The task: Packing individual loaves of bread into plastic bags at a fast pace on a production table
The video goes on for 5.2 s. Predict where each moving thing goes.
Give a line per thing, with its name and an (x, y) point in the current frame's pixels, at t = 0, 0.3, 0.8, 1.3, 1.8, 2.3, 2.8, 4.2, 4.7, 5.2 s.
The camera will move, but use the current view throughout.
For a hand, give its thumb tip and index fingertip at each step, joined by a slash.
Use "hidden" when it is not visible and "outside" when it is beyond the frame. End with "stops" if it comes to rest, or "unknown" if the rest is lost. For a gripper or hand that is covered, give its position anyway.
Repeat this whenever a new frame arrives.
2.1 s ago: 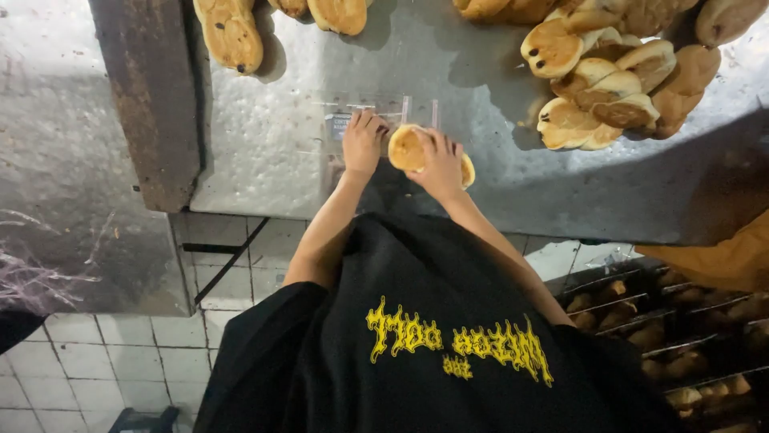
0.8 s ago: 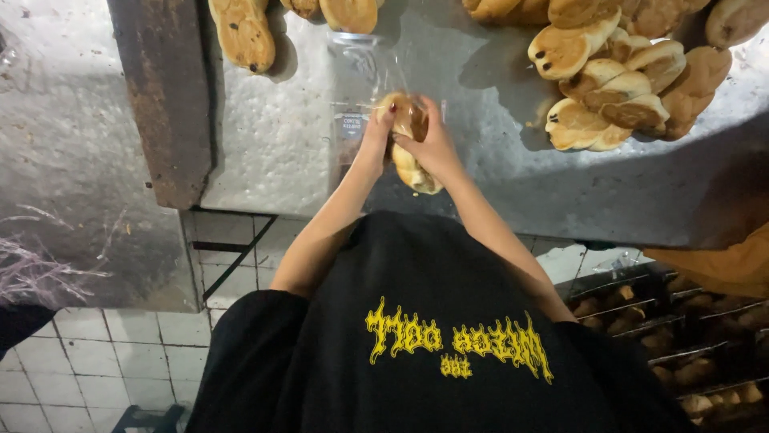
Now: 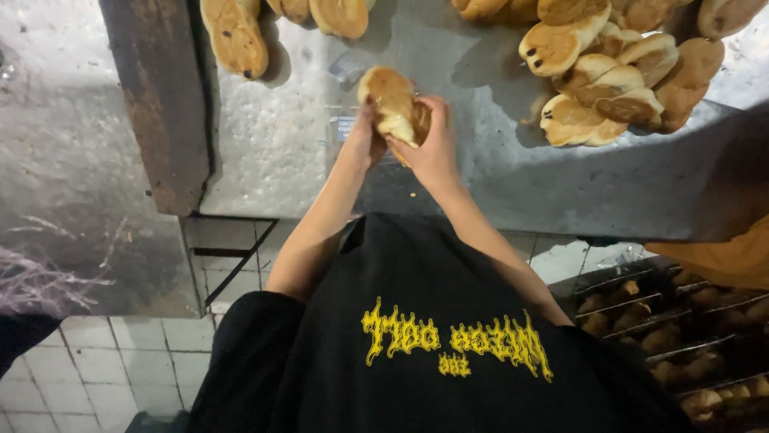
golden bread loaf: (394, 111) (391, 100) (401, 89) (410, 86) (386, 95) (390, 79) (390, 81) (403, 133) (418, 126) (94, 70)
clear plastic bag: (373, 89) (375, 77) (385, 66) (396, 58) (374, 71) (377, 64) (379, 66) (403, 131) (417, 127) (94, 74)
left hand: (370, 88)/(398, 88) (387, 89)/(390, 87) (384, 78)/(390, 65) (395, 114)/(392, 113) (368, 93)/(359, 60) (411, 99)/(409, 78) (403, 92)/(410, 77) (382, 140)/(385, 156) (387, 122)/(395, 130) (80, 125)/(108, 114)
right hand: (386, 137)/(420, 98) (397, 126)/(420, 96) (416, 119)/(432, 94) (414, 108)/(438, 83) (405, 121)/(419, 92) (411, 115)/(436, 87) (412, 116)/(435, 85) (420, 125)/(414, 123) (440, 134)/(441, 151) (570, 50)/(538, 69)

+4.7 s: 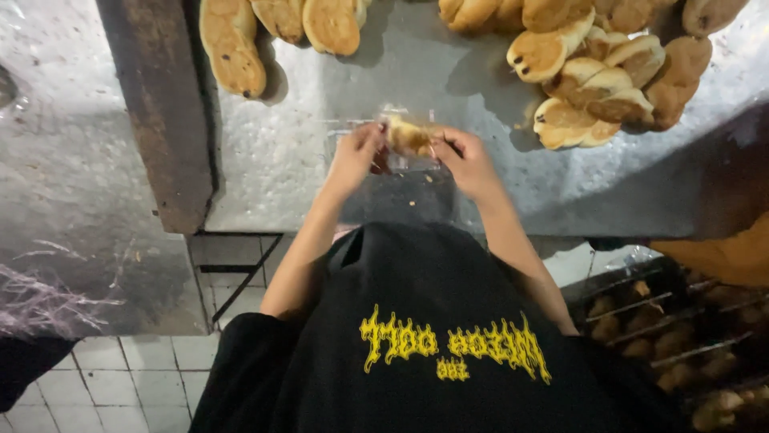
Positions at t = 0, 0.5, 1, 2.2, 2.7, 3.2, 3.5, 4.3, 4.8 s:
golden bread loaf: (410, 136) (98, 98) hidden hidden hidden hidden hidden hidden hidden
golden bread loaf: (548, 47) (552, 45) (459, 141) (424, 137) (398, 146) (389, 131) (388, 126) (386, 133) (60, 100)
golden bread loaf: (602, 91) (602, 91) (602, 91) (602, 91) (602, 91) (602, 91) (602, 91) (602, 91) (573, 91)
clear plastic bag: (408, 137) (98, 101) hidden hidden hidden hidden hidden hidden hidden
clear plastic bag: hidden (365, 142) (365, 142) (356, 140) (366, 96) (374, 111) (376, 109) (386, 137) (60, 99)
left hand: (380, 133)/(388, 141) (85, 150)/(112, 139) (376, 159)/(368, 132) (382, 145)/(383, 143) (383, 131)/(356, 117) (396, 137)/(398, 134) (406, 121)/(412, 125) (381, 140)/(395, 168) (110, 108)/(139, 124)
right hand: (431, 143)/(433, 159) (555, 56)/(526, 76) (469, 164)/(476, 163) (408, 157)/(401, 135) (390, 148)/(400, 122) (396, 151)/(417, 122) (398, 142)/(423, 117) (401, 137)/(419, 127) (566, 108)/(588, 89)

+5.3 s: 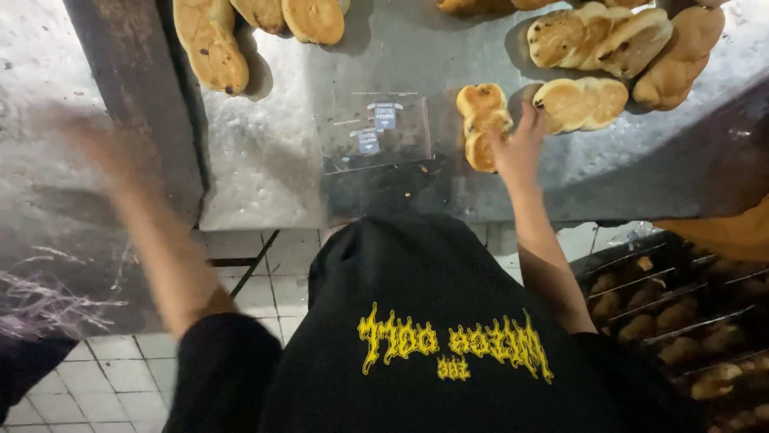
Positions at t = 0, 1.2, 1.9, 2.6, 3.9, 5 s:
golden bread loaf: (483, 126) (464, 131) (488, 132) (470, 146) (397, 148) (356, 109)
clear plastic bag: (387, 119) (387, 118) (399, 115) (359, 136) (363, 106) (347, 99)
right hand: (490, 126)/(523, 100) (448, 141)/(439, 112) (475, 135)/(487, 107) (450, 150)/(462, 117) (392, 147)/(397, 119) (385, 149)/(400, 102)

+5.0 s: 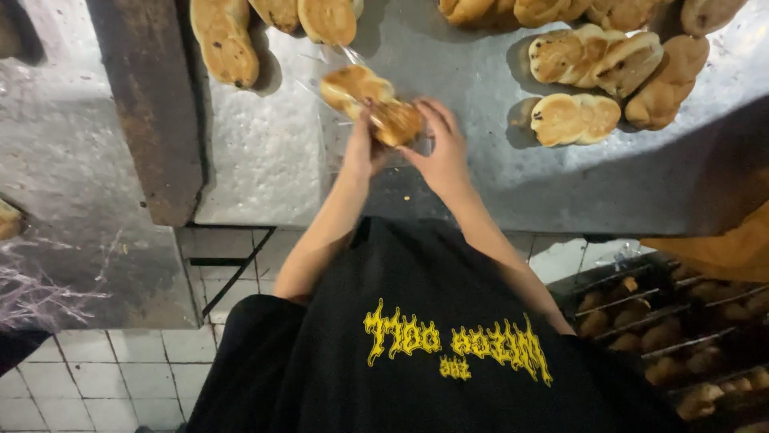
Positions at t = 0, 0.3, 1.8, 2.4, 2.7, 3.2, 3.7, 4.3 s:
golden bread loaf: (373, 105) (394, 116) (350, 127) hidden hidden hidden hidden hidden
golden bread loaf: (574, 119) (574, 119) (574, 119) (581, 118) (503, 127) (488, 137) (474, 131) (445, 131)
clear plastic bag: (364, 96) (391, 113) (351, 128) hidden hidden hidden hidden hidden
clear plastic bag: hidden hidden (394, 136) (394, 136) (387, 135) (389, 130) (383, 129) (374, 132)
left hand: (367, 95)/(392, 104) (405, 128)/(413, 126) (380, 175)/(376, 178) (117, 132)/(117, 113) (412, 143)/(409, 129) (418, 143)/(415, 137) (411, 141)/(409, 133) (410, 146)/(408, 140)
right hand: (397, 145)/(416, 101) (413, 134)/(425, 99) (380, 163)/(379, 145) (556, 146)/(567, 95) (482, 140)/(525, 98) (460, 158)/(487, 106) (452, 147)/(458, 110) (428, 146)/(420, 107)

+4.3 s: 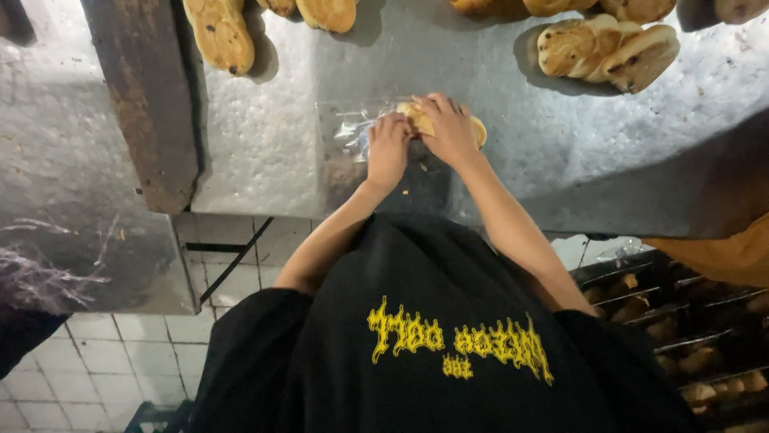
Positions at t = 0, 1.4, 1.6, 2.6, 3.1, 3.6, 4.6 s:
golden bread loaf: (442, 125) (419, 147) (407, 114) (412, 85) (411, 116) hidden hidden
golden bread loaf: (642, 58) (642, 58) (642, 58) (642, 58) (642, 58) (614, 57) (454, 123)
clear plastic bag: (364, 130) (403, 86) (383, 76) (408, 74) (422, 117) hidden hidden
left hand: (407, 139)/(405, 133) (408, 110)/(396, 101) (401, 79)/(407, 85) (430, 103)/(430, 102) (409, 141)/(418, 163) (240, 95)/(233, 81) (407, 128)/(409, 127)
right hand: (425, 139)/(418, 99) (409, 133)/(428, 109) (402, 140)/(442, 93) (422, 122)/(445, 103) (436, 125)/(447, 105) (586, 83)/(646, 37) (435, 147)/(434, 102)

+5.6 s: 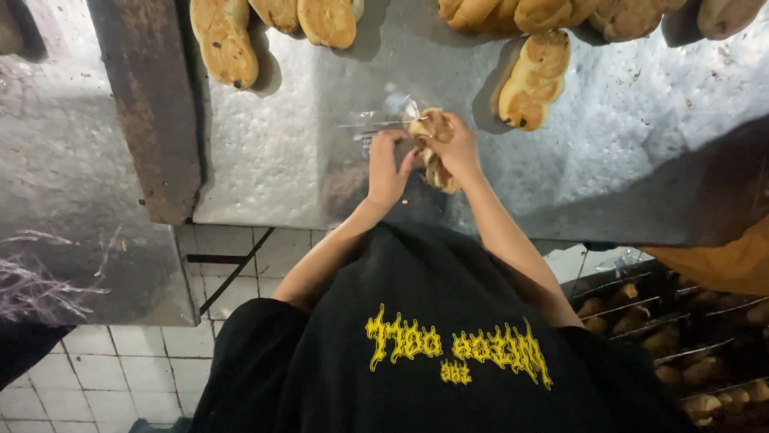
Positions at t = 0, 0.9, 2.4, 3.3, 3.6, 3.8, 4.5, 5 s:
golden bread loaf: (435, 149) (415, 120) (370, 157) hidden hidden hidden hidden hidden
golden bread loaf: (533, 79) (533, 79) (533, 79) (532, 76) (497, 100) (470, 140) (459, 145) (440, 156)
clear plastic bag: (398, 118) (399, 101) (368, 156) hidden hidden hidden hidden hidden
left hand: (417, 148)/(407, 139) (416, 110)/(420, 107) (423, 184)/(404, 199) outside (357, 140)/(358, 128) (412, 159)/(409, 142) (406, 150)/(402, 148) (411, 160)/(413, 152)
right hand: (426, 142)/(435, 114) (420, 140)/(436, 115) (404, 170)/(398, 136) (548, 67)/(580, 61) (472, 111)/(518, 63) (440, 159)/(479, 111) (444, 164)/(433, 133) (420, 169)/(415, 127)

